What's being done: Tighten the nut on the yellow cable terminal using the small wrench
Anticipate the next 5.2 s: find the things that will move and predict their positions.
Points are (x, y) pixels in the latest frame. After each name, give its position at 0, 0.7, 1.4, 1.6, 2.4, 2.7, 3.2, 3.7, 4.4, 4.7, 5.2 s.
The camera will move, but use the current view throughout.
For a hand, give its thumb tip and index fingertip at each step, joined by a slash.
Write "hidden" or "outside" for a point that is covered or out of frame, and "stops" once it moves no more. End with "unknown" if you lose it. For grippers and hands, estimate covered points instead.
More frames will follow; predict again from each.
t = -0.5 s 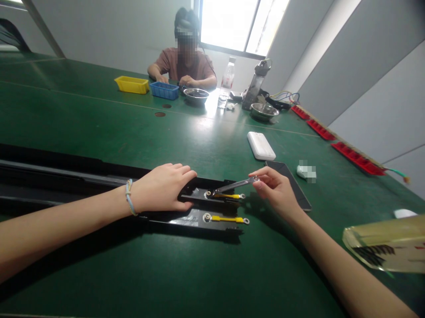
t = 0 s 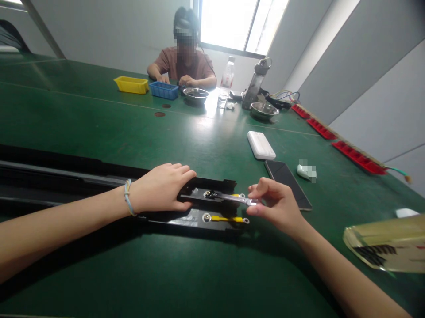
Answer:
small silver wrench: (235, 198) (234, 184) (236, 192) (236, 196) (233, 183) (235, 185) (237, 195) (235, 186) stops
right hand: (243, 208)/(256, 203) (249, 180)/(250, 178) (252, 197)/(257, 192) (246, 204)/(258, 200) (249, 178)/(249, 176) (250, 182)/(252, 181) (247, 202)/(259, 197) (247, 186)/(254, 184) (249, 179)/(251, 179) (249, 191)/(257, 188) (249, 186)/(256, 186)

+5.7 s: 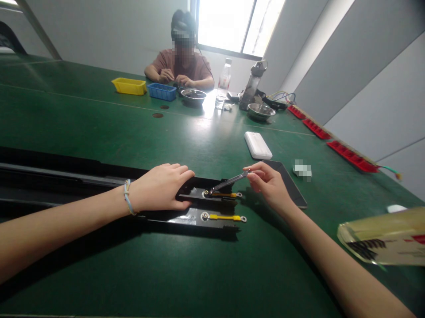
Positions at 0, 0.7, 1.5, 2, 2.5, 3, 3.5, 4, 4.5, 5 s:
small silver wrench: (230, 182) (233, 193) (230, 183) (233, 190) (232, 183) (231, 183) (232, 193) (232, 185) (230, 184) (231, 195)
right hand: (245, 174)/(245, 174) (243, 199)/(254, 195) (246, 175)/(246, 175) (246, 195)/(255, 191) (246, 179)/(248, 179) (247, 178)/(249, 178) (243, 197)/(252, 195) (245, 182)/(252, 183) (246, 178)/(248, 178) (240, 202)/(252, 199)

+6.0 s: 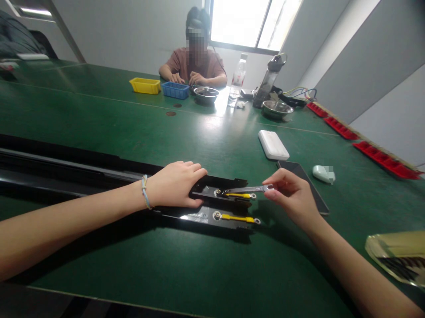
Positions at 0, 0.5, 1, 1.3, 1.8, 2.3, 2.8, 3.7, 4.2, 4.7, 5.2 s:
small silver wrench: (247, 189) (247, 186) (244, 183) (248, 189) (247, 191) (244, 181) (248, 193) (243, 182) (248, 191) (248, 187) (244, 182)
right hand: (258, 191)/(266, 189) (259, 186)/(265, 185) (260, 179)/(262, 178) (258, 192)/(267, 190) (257, 194)/(267, 193) (259, 175)/(259, 174) (259, 199)/(270, 195) (260, 176)/(259, 175) (257, 195)/(268, 192) (259, 187)/(268, 186) (262, 176)/(263, 177)

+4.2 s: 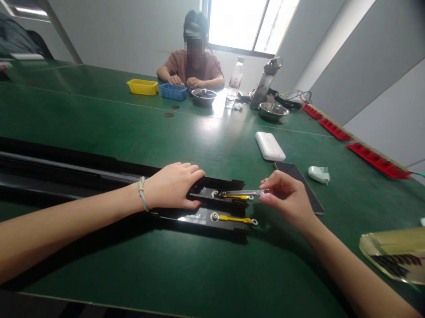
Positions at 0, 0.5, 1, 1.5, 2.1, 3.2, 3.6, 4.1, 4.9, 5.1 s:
small silver wrench: (244, 192) (244, 188) (241, 183) (244, 191) (242, 184) (244, 193) (242, 185) (244, 188) (241, 184) (240, 184)
right hand: (254, 196)/(265, 193) (255, 188)/(264, 187) (258, 177)/(260, 177) (253, 193)/(263, 192) (259, 179)/(261, 180) (254, 197)/(266, 197) (260, 180)/(261, 181) (258, 188)/(264, 187) (258, 178)/(258, 178) (258, 176)/(257, 177)

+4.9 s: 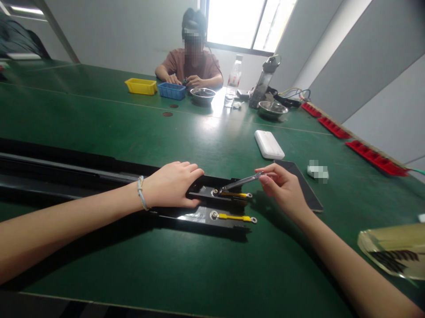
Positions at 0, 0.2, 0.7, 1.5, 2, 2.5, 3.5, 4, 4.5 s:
small silver wrench: (240, 182) (240, 182) (244, 189) (243, 187) (243, 186) (242, 185) (240, 182) (242, 193) (242, 186)
right hand: (257, 176)/(257, 176) (257, 174)/(256, 175) (258, 192)/(267, 191) (258, 190)/(259, 183) (262, 188)/(259, 181) (260, 187)/(258, 182) (256, 175)/(253, 174) (253, 202)/(264, 196) (255, 187)/(261, 184)

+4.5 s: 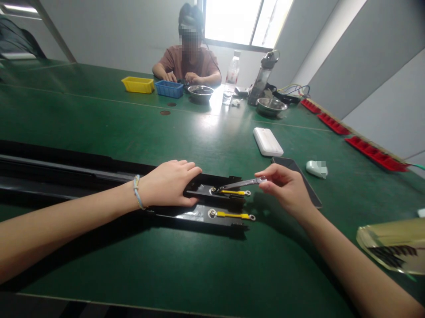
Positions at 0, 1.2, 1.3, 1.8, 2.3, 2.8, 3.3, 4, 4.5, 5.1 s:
small silver wrench: (240, 184) (241, 187) (241, 183) (240, 182) (240, 190) (239, 181) (238, 194) (239, 180) (242, 192) (238, 180)
right hand: (253, 184)/(259, 181) (250, 191)/(260, 189) (253, 183)/(257, 180) (252, 180)/(256, 178) (248, 198)/(259, 193) (253, 176)/(256, 176) (244, 203)/(261, 201) (255, 175)/(255, 174) (253, 203)/(265, 197) (254, 175)/(253, 173)

